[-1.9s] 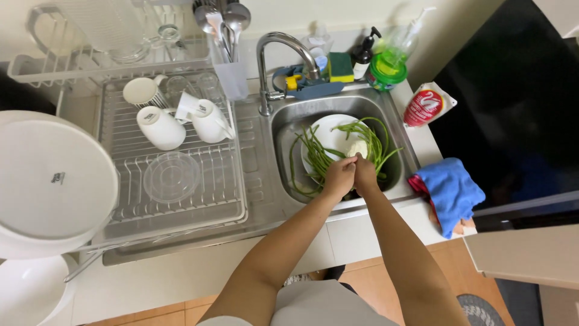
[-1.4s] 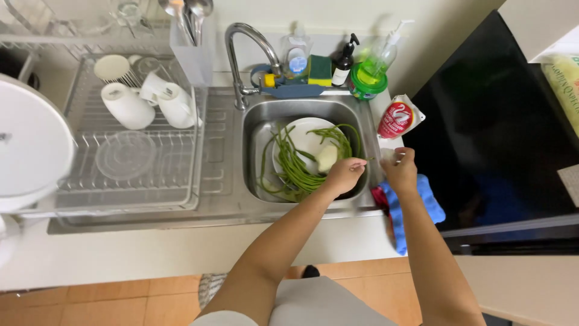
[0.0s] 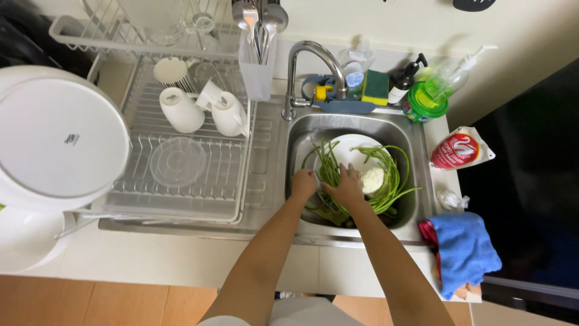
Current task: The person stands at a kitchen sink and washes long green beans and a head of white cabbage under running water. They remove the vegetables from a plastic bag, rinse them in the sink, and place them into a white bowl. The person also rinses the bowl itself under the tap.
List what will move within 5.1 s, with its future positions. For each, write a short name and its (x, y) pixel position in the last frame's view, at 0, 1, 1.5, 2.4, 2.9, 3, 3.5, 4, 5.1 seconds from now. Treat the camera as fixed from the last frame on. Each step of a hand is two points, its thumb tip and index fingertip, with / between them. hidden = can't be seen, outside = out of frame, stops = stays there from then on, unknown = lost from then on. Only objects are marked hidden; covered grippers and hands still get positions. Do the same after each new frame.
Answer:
bunch of long green beans: (362, 195) (375, 189) (373, 195) (380, 207) (384, 195) (387, 189) (386, 154) (356, 139) (324, 143)
left hand: (312, 172)/(313, 171) (312, 158)/(311, 155) (322, 164)/(321, 162) (353, 217)/(360, 204) (360, 203)/(367, 198) (366, 198)/(370, 187) (371, 163)/(374, 146) (329, 156)/(324, 138) (313, 166)/(307, 160)
right hand: (322, 185)/(343, 162) (334, 182)/(343, 164) (333, 196)/(338, 178) (394, 193)/(401, 185) (397, 209)/(398, 203) (397, 205)/(400, 198) (390, 175)/(384, 165) (373, 157)/(373, 147) (320, 188)/(323, 173)

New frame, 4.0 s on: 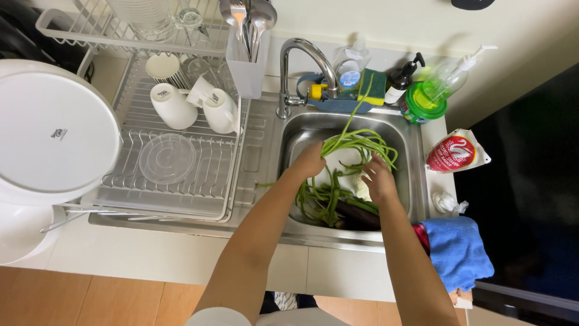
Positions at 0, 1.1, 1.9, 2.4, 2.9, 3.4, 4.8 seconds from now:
bunch of long green beans: (353, 145) (322, 147) stops
dark purple eggplant: (358, 216) (358, 216) (358, 216) (358, 216) (354, 220) (338, 212) (289, 189)
left hand: (326, 161)/(322, 143) (310, 170)/(305, 164) (304, 172)/(302, 168) (328, 185)/(330, 185) (332, 209)/(345, 201) (327, 197)/(328, 198) (339, 186)/(335, 186)
right hand: (370, 163)/(371, 153) (316, 193)/(320, 178) (326, 208)/(329, 188) (359, 196)/(359, 190) (360, 226)/(362, 210) (345, 223)/(347, 205) (353, 190)/(372, 184)

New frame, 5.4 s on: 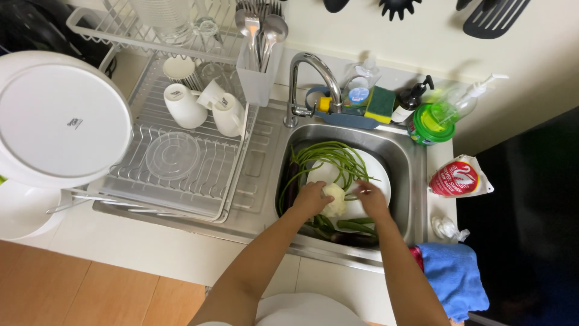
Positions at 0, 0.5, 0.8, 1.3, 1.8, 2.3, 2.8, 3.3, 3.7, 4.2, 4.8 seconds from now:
white cauliflower head: (332, 199) (332, 200) (327, 202) (329, 201) (334, 201) (334, 201) (327, 206) (319, 200) (313, 196) hidden hidden
white dinner plate: (351, 184) (350, 186) (346, 186) (347, 188) (351, 189) (393, 183) (423, 177) (358, 184) (367, 179) (361, 179) (343, 177)
left hand: (332, 198)/(323, 183) (331, 201)/(321, 185) (326, 201)/(315, 189) (328, 199)/(318, 190) (333, 194)/(324, 185) (331, 191)/(325, 187) (330, 184)/(326, 177) (297, 164)/(299, 162) (320, 116)/(320, 108) (317, 103)/(318, 94) (315, 101)/(314, 90)
right hand: (354, 191)/(357, 182) (379, 195)/(387, 191) (383, 192)/(388, 194) (388, 190)/(393, 188) (392, 181)/(393, 183) (428, 183)/(428, 188) (476, 201)/(466, 198) (398, 197)/(391, 200) (409, 202)/(401, 203) (403, 199)/(395, 200) (388, 192)/(379, 191)

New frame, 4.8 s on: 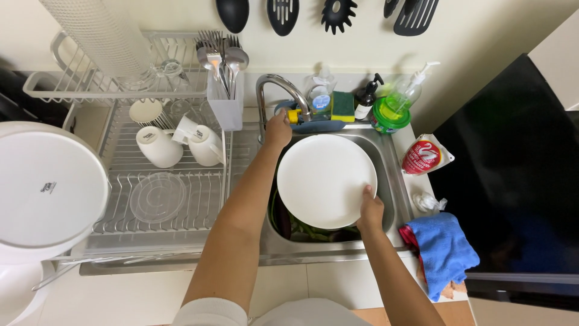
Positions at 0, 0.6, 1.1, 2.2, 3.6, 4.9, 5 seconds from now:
white dinner plate: (327, 181) (320, 181) (319, 184) (324, 182) (323, 185) (322, 200) (330, 201)
chrome faucet handle: (279, 120) (280, 119) (280, 118) (274, 135) stops
left hand: (286, 117)/(283, 107) (286, 116)/(284, 104) (286, 119)/(283, 105) (304, 152)/(299, 150) (273, 188)/(277, 183) (278, 184)/(279, 180) (280, 187)/(282, 182)
right hand: (370, 186)/(362, 187) (363, 184)/(356, 186) (360, 184)/(353, 191) (364, 179)/(358, 184) (310, 175)/(328, 155) (351, 220)/(356, 212) (358, 211)/(360, 201)

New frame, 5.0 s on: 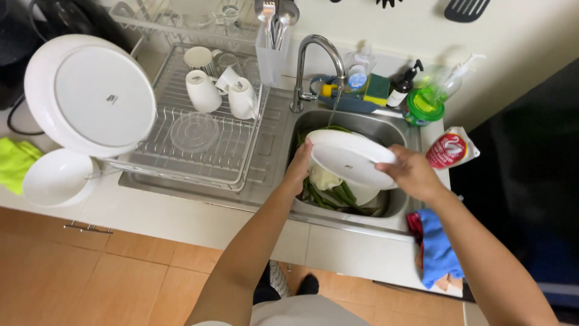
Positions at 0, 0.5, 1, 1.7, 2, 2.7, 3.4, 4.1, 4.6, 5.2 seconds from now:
white dinner plate: (351, 159) (362, 151) (340, 145) (333, 138) (337, 144) (360, 170) (358, 161) (348, 160) (354, 149) (362, 144)
left hand: (308, 140)/(309, 141) (325, 145)/(321, 143) (309, 145)/(300, 138) (303, 144)/(294, 137) (305, 151)/(297, 144) (311, 129)/(335, 148) (314, 163)/(312, 150) (307, 144)/(307, 140) (331, 142)/(332, 133) (320, 100)/(319, 92)
right hand: (377, 168)/(380, 161) (394, 118)/(393, 107) (319, 111)/(317, 98) (321, 145)/(330, 126) (363, 142)/(377, 122) (390, 199)/(386, 187) (312, 145)/(330, 121) (360, 191)/(356, 180) (385, 154)/(384, 152) (395, 165)/(393, 162)

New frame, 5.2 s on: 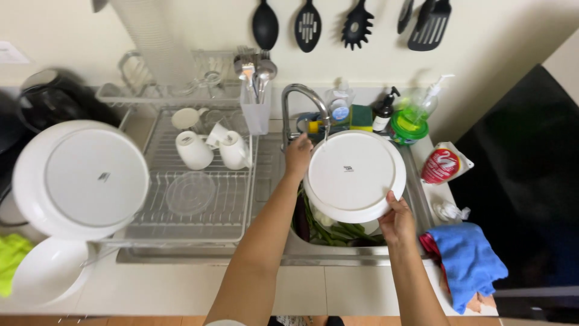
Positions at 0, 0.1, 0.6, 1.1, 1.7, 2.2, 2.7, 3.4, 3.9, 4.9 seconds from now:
white dinner plate: (356, 177) (359, 176) (357, 182) (345, 193) (327, 228) (316, 243) (331, 249) (393, 271) (399, 278) (399, 274)
left hand: (309, 141)/(306, 133) (314, 136)/(306, 127) (314, 126)/(308, 119) (298, 173)/(311, 180) (294, 258)/(299, 238) (279, 258)/(283, 245) (284, 254)/(288, 252) (347, 274)/(348, 268) (353, 279)/(352, 277) (325, 191)/(329, 186)
right hand: (392, 193)/(389, 190) (396, 193)/(393, 191) (393, 200)/(390, 198) (374, 220)/(376, 215) (375, 249)/(368, 229) (365, 246)/(360, 244) (379, 251)/(375, 248) (443, 283)/(446, 267) (433, 283)/(433, 274) (349, 203)/(341, 197)

